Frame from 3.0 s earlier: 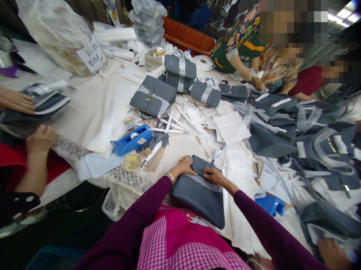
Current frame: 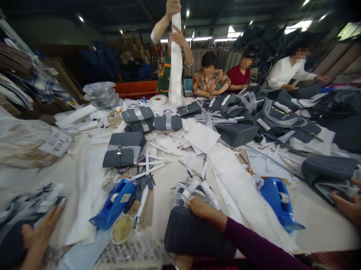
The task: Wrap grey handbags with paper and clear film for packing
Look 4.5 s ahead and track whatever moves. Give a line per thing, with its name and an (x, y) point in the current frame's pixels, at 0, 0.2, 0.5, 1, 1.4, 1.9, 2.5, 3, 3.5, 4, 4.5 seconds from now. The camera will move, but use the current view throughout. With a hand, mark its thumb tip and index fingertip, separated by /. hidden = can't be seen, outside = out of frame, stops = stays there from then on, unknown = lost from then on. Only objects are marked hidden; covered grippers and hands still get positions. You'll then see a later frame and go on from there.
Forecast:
grey handbag: (199, 224) (198, 230) (199, 232) (204, 230) (201, 226) (198, 216) (203, 223) (202, 223) (199, 225) (186, 229) (185, 227)
right hand: (188, 203)/(189, 213) (186, 212)/(189, 219) (187, 209)/(188, 214) (227, 224)/(224, 207) (226, 229)/(221, 214) (220, 220)/(216, 218) (217, 211)/(219, 217) (220, 210)/(221, 215) (218, 211)/(218, 208) (187, 229)/(184, 213) (186, 231)/(185, 219)

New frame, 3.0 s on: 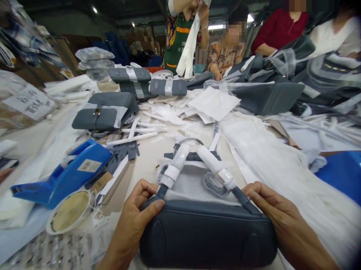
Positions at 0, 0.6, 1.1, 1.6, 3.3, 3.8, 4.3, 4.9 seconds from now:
grey handbag: (206, 216) (199, 217) (172, 222) (171, 218) (196, 213) (202, 213) (189, 208) (200, 217)
left hand: (163, 200)/(153, 195) (156, 205)/(149, 185) (125, 201)/(133, 196) (145, 237)/(149, 216) unknown
right hand: (249, 192)/(247, 203) (243, 192)/(242, 189) (173, 223)/(173, 192) (172, 226)/(172, 204) (255, 234)/(269, 197) (278, 231)/(261, 193) (283, 221)/(259, 205) (253, 232)/(247, 209)

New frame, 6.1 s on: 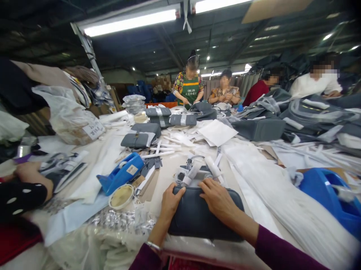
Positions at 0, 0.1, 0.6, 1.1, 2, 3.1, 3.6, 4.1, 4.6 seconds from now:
left hand: (184, 189)/(180, 193) (183, 188)/(178, 189) (188, 180)/(186, 175) (190, 178)/(187, 175) (189, 173)/(181, 166) (191, 181)/(200, 172) (202, 169)/(202, 169) (205, 168)/(205, 168) (203, 168)/(206, 167)
right hand: (205, 192)/(199, 189) (198, 192)/(194, 189) (198, 192)/(192, 184) (193, 194)/(194, 179) (192, 193)/(194, 179) (200, 188)/(195, 183) (199, 189)/(195, 187) (199, 189)/(194, 183) (201, 189)/(197, 186)

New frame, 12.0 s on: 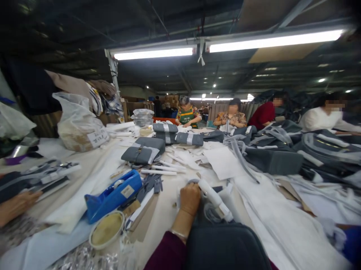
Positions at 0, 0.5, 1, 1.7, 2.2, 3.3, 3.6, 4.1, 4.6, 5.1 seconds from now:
grey handbag: (220, 240) (222, 249) (224, 260) (222, 265) (213, 266) (217, 266) (219, 267) (218, 263) (219, 266) (216, 269)
clear film strip: hidden hidden hidden (205, 191) (200, 193) (207, 213) (205, 224) (208, 237) (209, 246) (209, 230)

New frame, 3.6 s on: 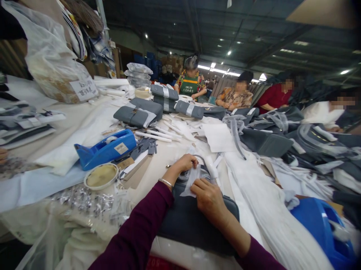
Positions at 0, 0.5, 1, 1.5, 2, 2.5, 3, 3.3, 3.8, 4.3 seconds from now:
clear film strip: (192, 181) (192, 191) (192, 197) (195, 186) (195, 200) (194, 199) (195, 201) (194, 197) (195, 194) (198, 191)
left hand: (190, 167)/(196, 169) (190, 167)/(197, 168) (193, 168)/(195, 171) (189, 198)/(199, 200) (190, 223)/(202, 211) (191, 228)/(201, 214) (192, 227)/(201, 214) (182, 233)/(197, 222) (177, 237)/(189, 234) (178, 239)/(193, 231)
right hand: (197, 189)/(194, 196) (194, 202)/(194, 209) (194, 221)/(187, 217) (186, 240)/(185, 224) outside/(197, 269) (182, 269)/(176, 268) (186, 263)/(178, 266) (191, 221)/(187, 226) (193, 214)/(191, 220) (192, 212)/(193, 217)

